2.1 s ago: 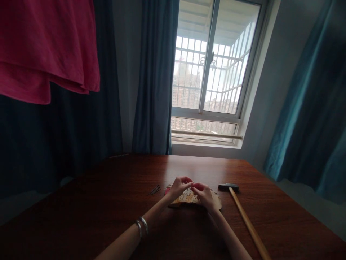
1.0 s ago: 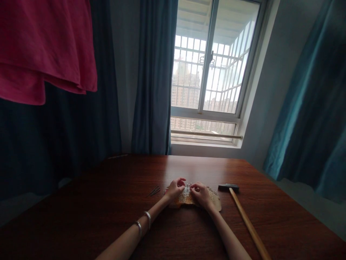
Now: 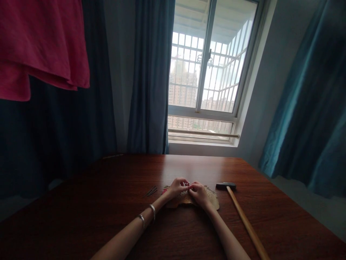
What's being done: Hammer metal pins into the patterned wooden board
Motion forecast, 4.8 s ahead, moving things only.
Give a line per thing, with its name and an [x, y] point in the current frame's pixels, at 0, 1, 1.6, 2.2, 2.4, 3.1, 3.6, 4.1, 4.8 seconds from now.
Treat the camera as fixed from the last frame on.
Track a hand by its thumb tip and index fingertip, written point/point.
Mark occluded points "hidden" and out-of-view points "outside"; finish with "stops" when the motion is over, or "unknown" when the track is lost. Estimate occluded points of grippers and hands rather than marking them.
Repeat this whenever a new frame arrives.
wooden-handled hammer: [239, 211] [239, 210] [225, 195] [203, 197] [202, 198] [201, 198] stops
right hand: [191, 190]/[188, 190] [244, 226]/[253, 224] [235, 217]/[231, 215] [213, 220]/[208, 214] [213, 221]/[209, 211] [213, 222]/[210, 209] [212, 223]/[209, 210] stops

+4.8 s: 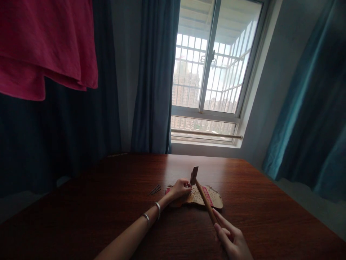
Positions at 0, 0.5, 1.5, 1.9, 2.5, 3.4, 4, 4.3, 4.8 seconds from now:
wooden-handled hammer: [204, 199] [206, 198] [204, 200] [204, 200] [204, 199] [235, 202] [244, 209] stops
right hand: [217, 224]/[212, 211] [217, 223]/[214, 211] [216, 223]/[212, 210] [215, 223]/[211, 210] [215, 223]/[211, 210] [243, 223]/[246, 218] [254, 228]/[255, 222] [252, 230]/[253, 227] [225, 200]/[223, 195]

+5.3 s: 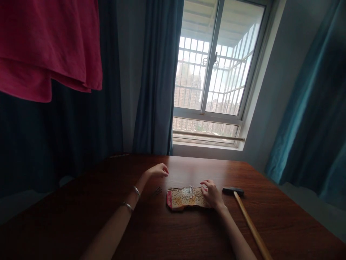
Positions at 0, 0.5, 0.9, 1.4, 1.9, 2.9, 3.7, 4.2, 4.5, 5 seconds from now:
thin metal pin: hidden hidden [158, 190] [158, 188] [158, 187] [197, 178] [203, 179] [196, 189] stops
left hand: [168, 177]/[168, 176] [155, 193]/[153, 189] [155, 193]/[154, 189] [157, 191]/[156, 187] [159, 187]/[158, 187] [198, 180]/[197, 182] [190, 174]/[191, 175] [188, 183]/[193, 179] [188, 186]/[194, 181] [194, 189]/[195, 184]
right hand: [204, 187]/[200, 184] [204, 189]/[201, 188] [204, 190]/[202, 191] [205, 191]/[201, 191] [205, 190]/[201, 189] [198, 183]/[195, 181] [202, 183]/[202, 184] [198, 187]/[197, 189] [197, 188]/[195, 190] [197, 191]/[194, 192]

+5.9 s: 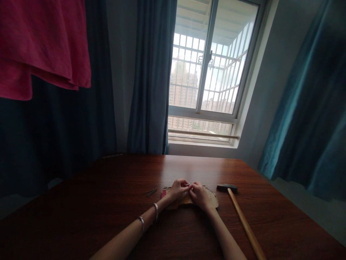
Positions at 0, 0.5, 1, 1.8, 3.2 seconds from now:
wooden-handled hammer: [240, 213] [240, 213] [239, 211] [207, 198] [201, 198]
right hand: [192, 190]/[189, 191] [223, 202]/[222, 197] [244, 229]/[247, 228] [216, 222]/[211, 215] [211, 226]/[207, 217]

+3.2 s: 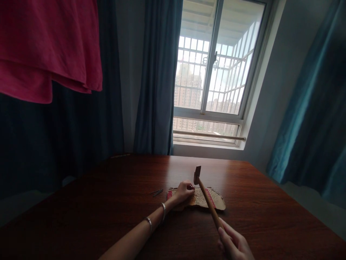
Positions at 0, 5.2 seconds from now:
left hand: [194, 190]/[194, 190] [163, 186]/[164, 183]

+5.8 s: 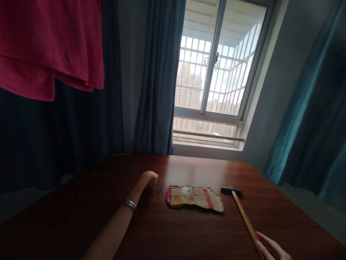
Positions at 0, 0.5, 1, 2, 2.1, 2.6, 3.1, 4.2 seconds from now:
thin metal pin: [157, 189] [170, 177] [194, 178] [195, 187] stops
left hand: [151, 195]/[152, 189] [166, 181]/[167, 181] [194, 181]/[193, 180] [193, 187]/[194, 178] [193, 188]/[194, 180] [195, 190]/[195, 186] stops

